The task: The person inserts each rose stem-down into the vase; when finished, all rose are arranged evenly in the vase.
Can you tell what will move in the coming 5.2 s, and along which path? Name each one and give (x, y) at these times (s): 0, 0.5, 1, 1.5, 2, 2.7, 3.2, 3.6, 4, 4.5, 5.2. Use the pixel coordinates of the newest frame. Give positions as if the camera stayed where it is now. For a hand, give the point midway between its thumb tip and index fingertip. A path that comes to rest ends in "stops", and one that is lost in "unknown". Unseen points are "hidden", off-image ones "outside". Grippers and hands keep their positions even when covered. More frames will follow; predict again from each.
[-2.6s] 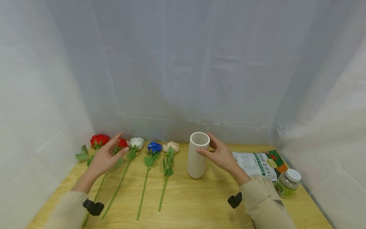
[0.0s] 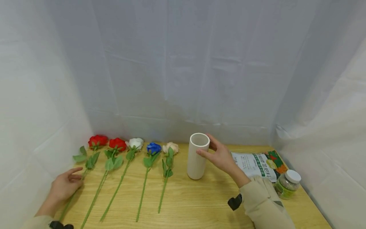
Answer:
red rose: (90, 162) (89, 154) (88, 146) (89, 142) (98, 135) (110, 127) (119, 124) (129, 121) (136, 116) (144, 113) (160, 113)
left hand: (82, 171) (81, 161) (84, 157) (88, 155) (96, 150) (112, 144) (131, 136) (140, 128) (147, 121) (154, 117) (168, 121)

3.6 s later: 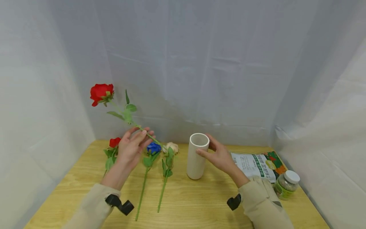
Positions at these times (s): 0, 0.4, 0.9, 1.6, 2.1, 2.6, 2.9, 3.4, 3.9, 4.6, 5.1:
red rose: (129, 120) (137, 115) (144, 111) (160, 111) (175, 113) (188, 115) (191, 119) (192, 120) (195, 130) (192, 130) (192, 131)
left hand: (140, 127) (148, 120) (154, 117) (168, 120) (179, 124) (186, 128) (188, 129) (189, 129) (189, 129) (186, 133) (179, 137)

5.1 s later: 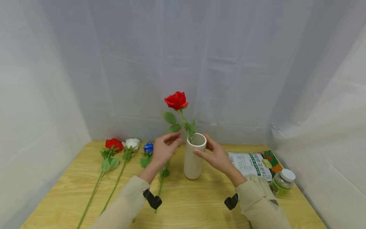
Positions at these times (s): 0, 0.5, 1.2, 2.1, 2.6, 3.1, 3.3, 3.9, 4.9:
red rose: (105, 167) (105, 167) (105, 167) (105, 167) (105, 167) (104, 168) (104, 167) (103, 154) (105, 132)
left hand: (177, 136) (149, 143) (105, 157) (92, 172) (93, 174) (97, 176) (99, 177) (103, 166) (116, 145)

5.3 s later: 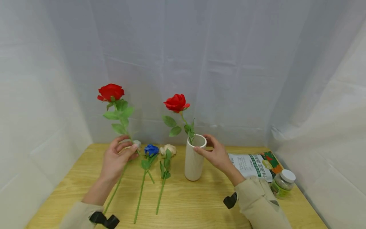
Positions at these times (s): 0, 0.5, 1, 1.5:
red rose: (124, 123) (131, 115) (135, 109) (141, 111)
left hand: (132, 140) (140, 129) (147, 120) (152, 118)

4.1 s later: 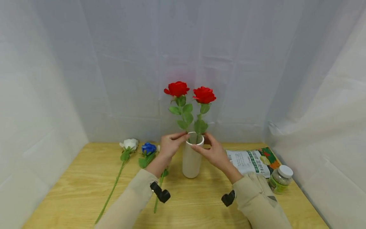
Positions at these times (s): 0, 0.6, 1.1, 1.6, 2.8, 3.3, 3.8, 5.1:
red rose: (186, 122) (194, 125) stops
white rose: (123, 163) (123, 163) (123, 163) (123, 163) (123, 163) (123, 163) (121, 164) (111, 148)
left hand: (183, 133) (175, 135) (157, 135) (137, 142) (116, 164) (115, 169) (115, 171) (109, 156)

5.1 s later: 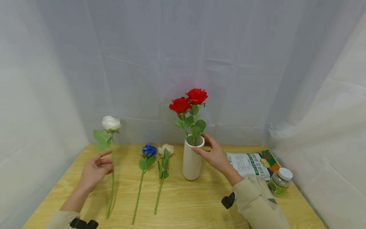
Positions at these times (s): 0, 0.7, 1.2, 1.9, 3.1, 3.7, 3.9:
white rose: (112, 148) (97, 136) (104, 127) (112, 117) (143, 109) (159, 112) (164, 114)
left hand: (110, 157) (106, 140) (115, 131) (127, 121) (152, 115) (164, 118) (168, 119)

